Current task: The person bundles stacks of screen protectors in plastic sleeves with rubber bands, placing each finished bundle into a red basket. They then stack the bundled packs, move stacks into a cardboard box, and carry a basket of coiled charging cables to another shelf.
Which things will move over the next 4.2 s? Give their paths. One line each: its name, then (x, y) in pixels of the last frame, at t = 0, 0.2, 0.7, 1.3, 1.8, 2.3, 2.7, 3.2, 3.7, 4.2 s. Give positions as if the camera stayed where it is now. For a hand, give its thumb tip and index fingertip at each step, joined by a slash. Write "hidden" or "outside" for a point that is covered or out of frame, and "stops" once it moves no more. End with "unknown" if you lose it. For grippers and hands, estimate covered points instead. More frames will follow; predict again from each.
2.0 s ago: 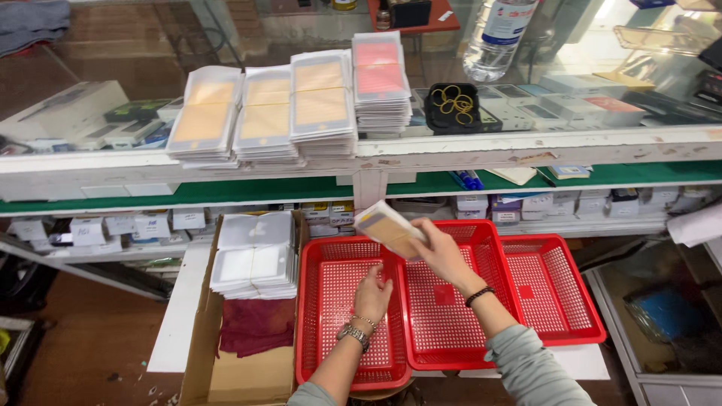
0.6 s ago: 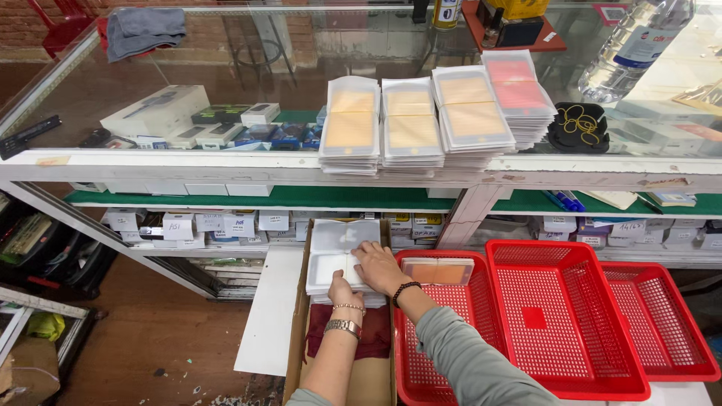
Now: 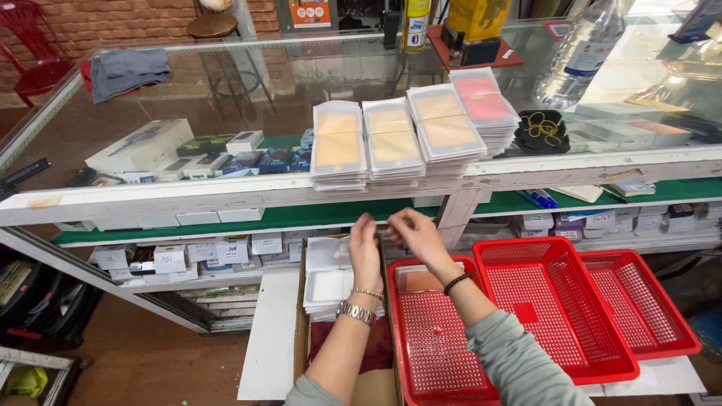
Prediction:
peach screen protector bundle: (443, 120) (443, 120) (443, 136) (471, 262) (426, 281) (426, 280) (434, 280) (431, 283) (437, 285) (437, 285)
left hand: (374, 225)/(367, 219) (427, 184)/(434, 184) (433, 157)/(429, 155) (427, 259)/(444, 254) (411, 295)/(412, 296) (407, 285)/(402, 290) (412, 285)/(400, 265) (399, 279)/(401, 254) (423, 206)/(418, 197) (425, 178)/(422, 163)
right hand: (397, 217)/(394, 220) (487, 159)/(475, 167) (458, 154)/(465, 151) (463, 275)/(475, 243) (434, 283)/(427, 272) (454, 274)/(467, 261) (459, 280)/(466, 271) (448, 278)/(458, 270) (472, 181)/(467, 184) (441, 132)/(462, 138)

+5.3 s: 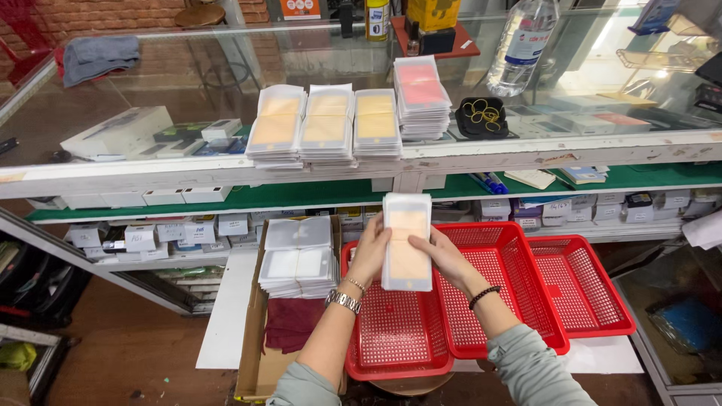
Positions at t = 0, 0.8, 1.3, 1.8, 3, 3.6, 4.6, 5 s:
peach screen protector bundle: (407, 241) (372, 269) (370, 267) (370, 263) (395, 265) (395, 265) hidden hidden
yellow screen protector bundle: (376, 117) (376, 117) (376, 117) (376, 117) (375, 117) (389, 164) (383, 273) (387, 273)
left hand: (390, 227)/(385, 211) (377, 284)/(386, 282) (371, 275)/(381, 276) (378, 268)/(385, 276) (366, 134)/(379, 145) (402, 204)/(404, 201) (377, 307)/(364, 267) (381, 291)/(376, 258)
right hand: (411, 237)/(409, 225) (381, 283)/(381, 248) (384, 284)/(373, 248) (379, 276)/(372, 238) (403, 139)/(395, 139) (406, 165)/(400, 170) (400, 274)/(415, 252) (405, 252)/(419, 242)

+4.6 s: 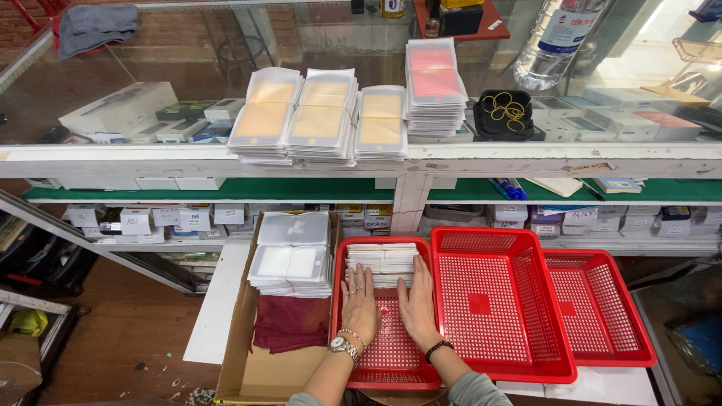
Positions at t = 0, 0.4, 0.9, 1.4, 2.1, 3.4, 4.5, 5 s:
peach screen protector bundle: (381, 118) (381, 118) (381, 118) (382, 117) (387, 267) (383, 300) hidden hidden
pale yellow screen protector bundle: (322, 108) (322, 108) (322, 108) (322, 108) (322, 108) (322, 106) (380, 293) (380, 286)
left hand: (375, 309)/(364, 267) (381, 293)/(378, 257) (366, 174)/(365, 166) (378, 135)/(383, 149) (362, 271)/(354, 264) (309, 117)/(321, 129) (361, 305)/(358, 278) (378, 283)/(369, 268)
right hand: (402, 278)/(419, 255) (408, 255)/(425, 244) (403, 142)/(407, 147) (419, 149)/(419, 150) (401, 276)/(401, 257) (370, 140)/(359, 132) (397, 308)/(380, 285) (379, 279)/(383, 256)

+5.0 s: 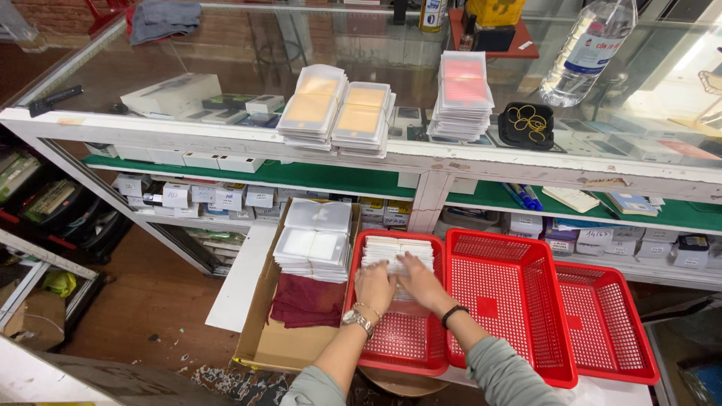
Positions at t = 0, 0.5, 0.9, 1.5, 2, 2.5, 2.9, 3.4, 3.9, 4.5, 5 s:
pale yellow screen protector bundle: (395, 277) (397, 298) (397, 298) hidden hidden hidden hidden hidden hidden hidden hidden
peach screen protector bundle: (362, 111) (366, 111) (374, 116) (386, 295) (393, 297) (398, 313) (398, 313) hidden hidden hidden hidden
peach screen protector bundle: hidden hidden hidden (368, 118) (368, 118) (368, 118) (371, 117) (390, 241) (395, 311) (396, 327) (396, 327)
left hand: (393, 278)/(385, 263) (350, 122)/(354, 136) (373, 131)/(363, 141) (350, 255)/(351, 253) (381, 326)/(383, 285) (357, 157)/(354, 155) (367, 125)/(370, 145) (384, 300)/(385, 281) (378, 331)/(382, 289) (351, 234)/(346, 225) (305, 126)/(304, 110)
right hand: (394, 274)/(400, 253) (390, 147)/(386, 135) (408, 140)/(401, 141) (403, 310)/(403, 293) (407, 322)/(394, 285) (399, 158)/(394, 149) (403, 155)/(398, 151) (396, 235)/(394, 226) (404, 327)/(392, 296) (389, 244)/(390, 229) (358, 120)/(351, 122)

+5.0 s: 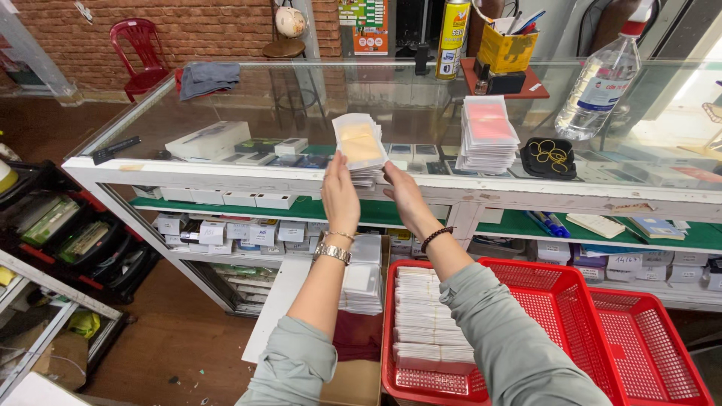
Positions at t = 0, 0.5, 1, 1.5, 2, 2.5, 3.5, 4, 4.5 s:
peach screen protector bundle: (360, 141) (366, 151) (444, 263) (430, 360) (435, 359) (435, 369) (435, 369) hidden hidden
peach screen protector bundle: hidden hidden (355, 152) (355, 152) (355, 152) (355, 152) (439, 240) (430, 374) (433, 380)
left hand: (343, 165)/(340, 151) (349, 177)/(344, 161) (430, 247)/(430, 241) (395, 301)/(393, 294) (421, 336)/(411, 311) (374, 253)/(371, 245) (398, 238)/(401, 225) (391, 304)/(399, 305) (420, 387)/(422, 352)
right hand: (390, 159)/(381, 160) (393, 161)/(384, 160) (458, 270)/(447, 259) (440, 376)/(428, 353) (431, 345)/(426, 326) (410, 249)/(404, 246) (443, 253)/(443, 240) (445, 382)/(433, 357) (454, 394)/(444, 365)

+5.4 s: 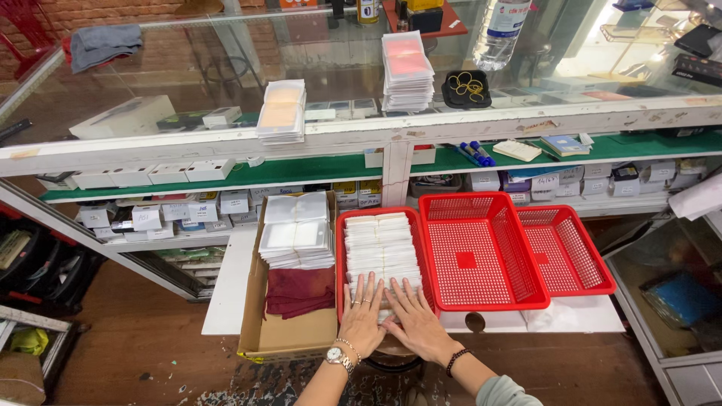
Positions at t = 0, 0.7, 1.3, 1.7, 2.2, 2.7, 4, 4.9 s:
peach screen protector bundle: (281, 107) (281, 107) (281, 107) (281, 113) (367, 249) (377, 226) stops
pink screen protector bundle: (405, 55) (405, 55) (405, 55) (405, 55) (405, 55) (405, 55) (405, 55) (398, 107)
left hand: (391, 320)/(379, 282) (378, 242)/(361, 216) (258, 126)/(249, 129) (278, 125)/(273, 127) (340, 236)/(336, 237) (363, 245)/(351, 221) (380, 103)/(372, 98) (380, 145)/(373, 127)
right hand: (382, 323)/(387, 290) (387, 262)/(384, 252) (324, 133)/(319, 126) (322, 133)/(310, 136) (392, 238)/(400, 243) (393, 230)/(411, 209) (456, 106)/(450, 105) (413, 126)/(419, 117)

